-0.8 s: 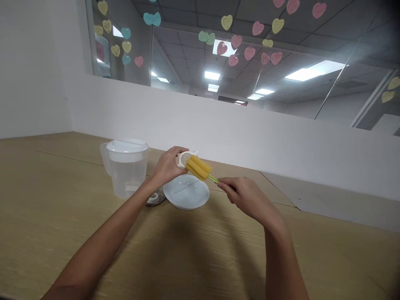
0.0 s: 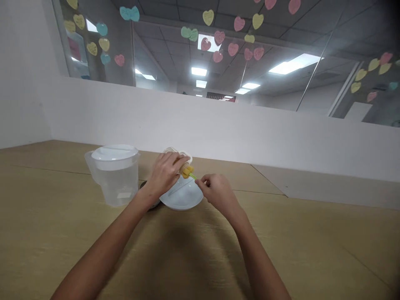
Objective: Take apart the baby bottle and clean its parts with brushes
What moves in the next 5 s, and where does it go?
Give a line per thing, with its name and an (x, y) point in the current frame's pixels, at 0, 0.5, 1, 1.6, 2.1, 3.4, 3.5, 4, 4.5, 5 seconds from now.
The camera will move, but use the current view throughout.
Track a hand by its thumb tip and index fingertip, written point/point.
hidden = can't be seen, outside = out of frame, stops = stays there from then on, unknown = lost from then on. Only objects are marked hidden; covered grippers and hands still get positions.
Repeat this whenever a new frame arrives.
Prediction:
baby bottle with white handles: (178, 161) (176, 161) (179, 166) (176, 166) (172, 165) (169, 167) (169, 167) (170, 166) (169, 165) (172, 167)
yellow sponge brush with green handle: (195, 178) (197, 176) (201, 175) (192, 172) (187, 174) (185, 171) (185, 172) (183, 172) (185, 168) (203, 165)
left hand: (178, 167)/(189, 159) (176, 166)/(185, 156) (180, 171)/(189, 159) (178, 171)/(185, 159) (174, 170)/(181, 158) (173, 172)/(179, 160) (174, 172)/(180, 160) (171, 169)/(179, 158) (171, 169)/(178, 159) (178, 172)/(183, 160)
right hand: (198, 180)/(200, 191) (205, 188)/(211, 197) (209, 181)/(215, 193) (198, 175)/(198, 180) (199, 169)/(205, 191) (194, 177)/(196, 180) (193, 174)/(201, 187) (195, 172)/(199, 179) (199, 174)/(195, 172) (225, 165)/(223, 163)

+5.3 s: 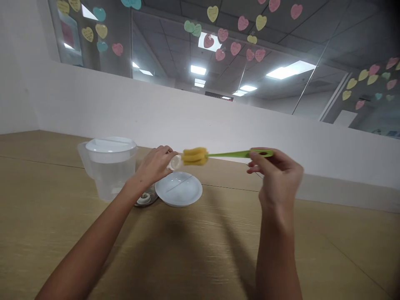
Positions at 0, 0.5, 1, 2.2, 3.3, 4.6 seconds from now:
baby bottle with white handles: (173, 162) (177, 165) (180, 161) (181, 167) (193, 221) (188, 223)
yellow sponge brush with green handle: (223, 155) (243, 165) (242, 163) (238, 164) (233, 170) (214, 188)
left hand: (174, 167)/(180, 156) (177, 170)/(189, 172) (184, 171)/(192, 172) (185, 175)/(186, 162) (193, 236)/(204, 214) (165, 185)/(169, 167)
right hand: (253, 154)/(253, 152) (265, 151)/(263, 150) (264, 150)/(263, 149) (257, 150)/(254, 154) (247, 154)/(244, 153) (221, 204)/(216, 201)

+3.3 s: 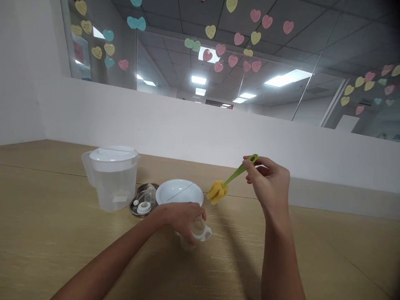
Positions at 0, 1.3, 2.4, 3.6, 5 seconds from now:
yellow sponge brush with green handle: (232, 178) (213, 196) (212, 208) stops
left hand: (194, 248)/(205, 224) (166, 194)/(170, 175) (158, 188)/(157, 193) (161, 182)/(153, 198) (145, 182)/(148, 181)
right hand: (246, 162)/(243, 161) (223, 213)/(218, 209) (193, 189)/(193, 186) (193, 177)/(192, 178) (192, 172)/(190, 169)

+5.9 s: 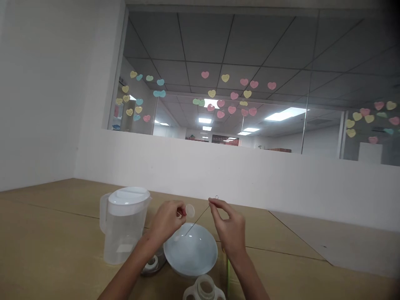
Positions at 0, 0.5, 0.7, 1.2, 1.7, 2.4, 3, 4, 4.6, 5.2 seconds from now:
thin wire straw brush: (200, 217) (228, 215) (236, 217) (243, 210) (223, 217) (223, 218) (222, 211) (215, 215) (210, 226) (207, 231)
clear bottle nipple with weighted straw: (189, 212) (204, 220) (207, 223) (204, 221) (197, 219) (206, 229) (206, 230) (206, 234) stops
left hand: (180, 216)/(184, 218) (196, 225)/(199, 224) (198, 228)/(201, 228) (196, 226)/(198, 226) (193, 225)/(193, 224) (204, 237)/(203, 231) (206, 238)/(204, 232) (205, 242)/(205, 236) stops
right hand: (213, 205)/(208, 203) (243, 220)/(245, 218) (255, 221)/(274, 224) (266, 217)/(284, 209) (243, 215)/(250, 206) (230, 211)/(241, 195) (224, 209)/(235, 194) (216, 212)/(225, 197) (214, 216)/(221, 205) (213, 214)/(217, 208)

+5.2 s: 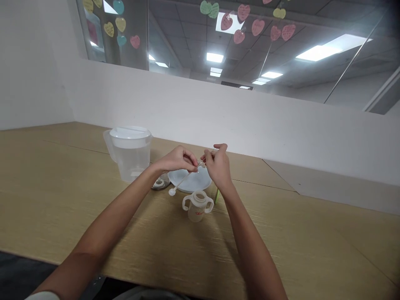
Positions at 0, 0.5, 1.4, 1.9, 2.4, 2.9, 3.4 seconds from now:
thin wire straw brush: (200, 163) (194, 166) (207, 159) (214, 157) (218, 156) (221, 155) (224, 155)
left hand: (197, 171)/(197, 168) (195, 169)/(196, 165) (200, 173)/(194, 164) (200, 174)/(193, 166) (199, 175)/(191, 166) (199, 176)/(190, 168) (199, 176)/(189, 169)
right hand: (207, 150)/(212, 147) (203, 152)/(202, 153) (219, 148)/(219, 144) (227, 147)/(228, 141) (230, 148)/(233, 140) (233, 147)/(237, 139) (237, 147)/(242, 139)

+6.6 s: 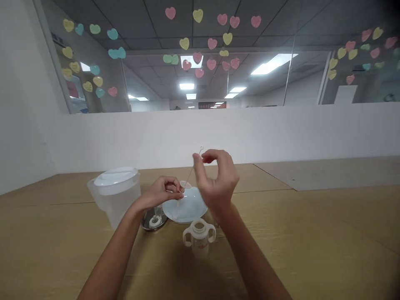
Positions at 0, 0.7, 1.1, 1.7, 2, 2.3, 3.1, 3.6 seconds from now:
thin wire straw brush: (193, 169) (199, 173) (199, 179) (196, 182) (196, 182) (196, 184) (189, 187) (189, 185)
clear bottle nipple with weighted straw: (184, 187) (187, 190) (189, 193) (189, 193) (187, 193) (189, 193) (186, 191) (186, 190)
left hand: (186, 197)/(177, 194) (190, 196)/(186, 195) (191, 199)/(189, 197) (190, 198)/(189, 196) (189, 197)/(188, 196) (190, 198)/(188, 196) (189, 194)/(186, 191) (188, 193)/(186, 191)
right hand: (196, 160)/(196, 162) (204, 164)/(200, 169) (204, 167)/(201, 172) (202, 169)/(199, 174) (202, 169)/(199, 175) (201, 170)/(198, 175) (194, 174)/(191, 180) (191, 177)/(187, 181)

